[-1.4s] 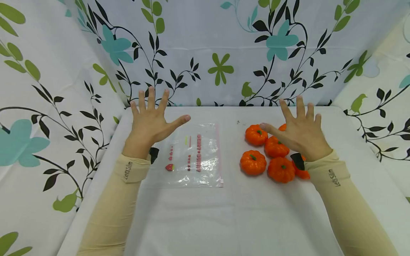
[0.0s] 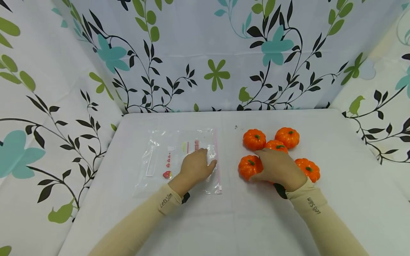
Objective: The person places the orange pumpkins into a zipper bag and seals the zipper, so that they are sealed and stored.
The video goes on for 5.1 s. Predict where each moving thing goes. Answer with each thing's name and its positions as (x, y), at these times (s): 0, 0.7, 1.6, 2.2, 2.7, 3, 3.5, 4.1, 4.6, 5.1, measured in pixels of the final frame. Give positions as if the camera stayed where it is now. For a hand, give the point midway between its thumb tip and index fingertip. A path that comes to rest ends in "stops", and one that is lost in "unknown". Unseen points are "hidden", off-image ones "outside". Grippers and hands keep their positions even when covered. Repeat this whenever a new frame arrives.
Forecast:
clear plastic zipper bag: (179, 161) (180, 161) (173, 156) (175, 153) stops
small orange pumpkin: (250, 167) (252, 167) (225, 146) (215, 156) (207, 157) (203, 157) (201, 154) (196, 155) (191, 154) (185, 153)
left hand: (207, 156) (212, 173) (202, 163) (203, 158) (208, 161) stops
right hand: (248, 167) (249, 166) (223, 147) (209, 156) (206, 158) (205, 158) (208, 157) (204, 154) (200, 152) (198, 152)

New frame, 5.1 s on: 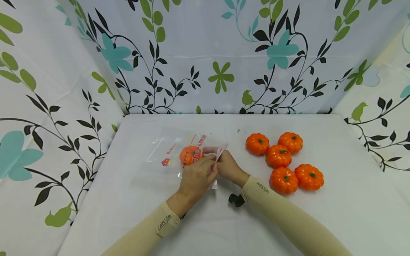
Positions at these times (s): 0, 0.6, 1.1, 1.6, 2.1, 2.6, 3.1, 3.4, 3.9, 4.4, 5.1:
small orange pumpkin: (284, 181) (284, 181) (284, 181) (284, 181) (283, 176) (252, 163) (225, 157) (218, 156) (206, 157) (195, 158) (188, 161)
right hand: (201, 155) (226, 154) (270, 149) (278, 172) (281, 183) (249, 165) (222, 157) (216, 159) (207, 157) (207, 159) (209, 163)

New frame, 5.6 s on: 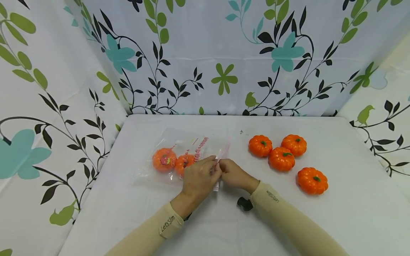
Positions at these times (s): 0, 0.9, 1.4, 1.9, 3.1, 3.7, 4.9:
small orange pumpkin: (312, 181) (312, 181) (312, 181) (311, 179) (250, 168) (220, 160) (205, 149)
right hand: (210, 171) (269, 145) (299, 158) (307, 174) (246, 166) (217, 160) (207, 151)

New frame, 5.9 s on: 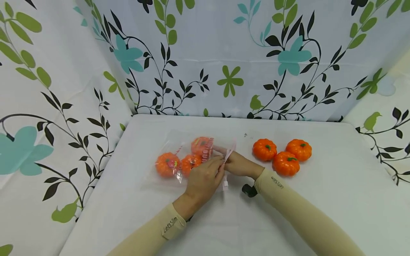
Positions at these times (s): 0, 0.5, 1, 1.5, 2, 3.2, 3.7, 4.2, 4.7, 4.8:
small orange pumpkin: (286, 164) (286, 164) (286, 164) (286, 164) (286, 163) (252, 169) (228, 162) (219, 156) (214, 154) (214, 154)
right hand: (210, 155) (219, 159) (273, 146) (290, 152) (287, 165) (253, 169) (226, 165) (215, 159) unknown

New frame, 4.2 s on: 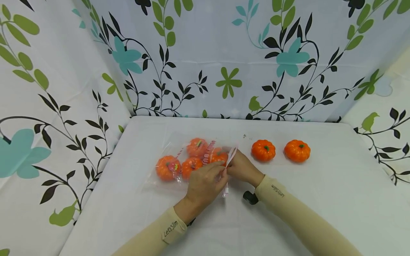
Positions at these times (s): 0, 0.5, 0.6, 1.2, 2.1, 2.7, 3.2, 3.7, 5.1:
small orange pumpkin: (218, 157) (213, 155) (213, 155) (213, 155) (206, 152) (203, 150) stops

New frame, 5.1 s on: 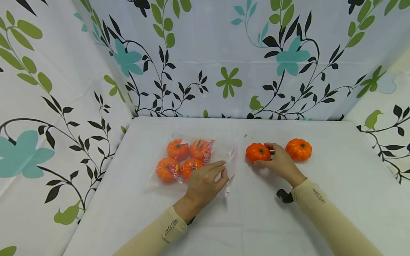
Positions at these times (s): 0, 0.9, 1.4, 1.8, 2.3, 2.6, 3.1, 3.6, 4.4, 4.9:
small orange pumpkin: (258, 154) (226, 166) (218, 169) stops
small orange pumpkin: (299, 149) (299, 149) (299, 149) (299, 149) (299, 149) (299, 149) (299, 149) (299, 149) (299, 150) (282, 152)
right hand: (256, 153) (223, 168) (216, 167) (223, 162) (225, 170) (226, 173) (228, 172) (265, 146) (300, 151) (282, 153)

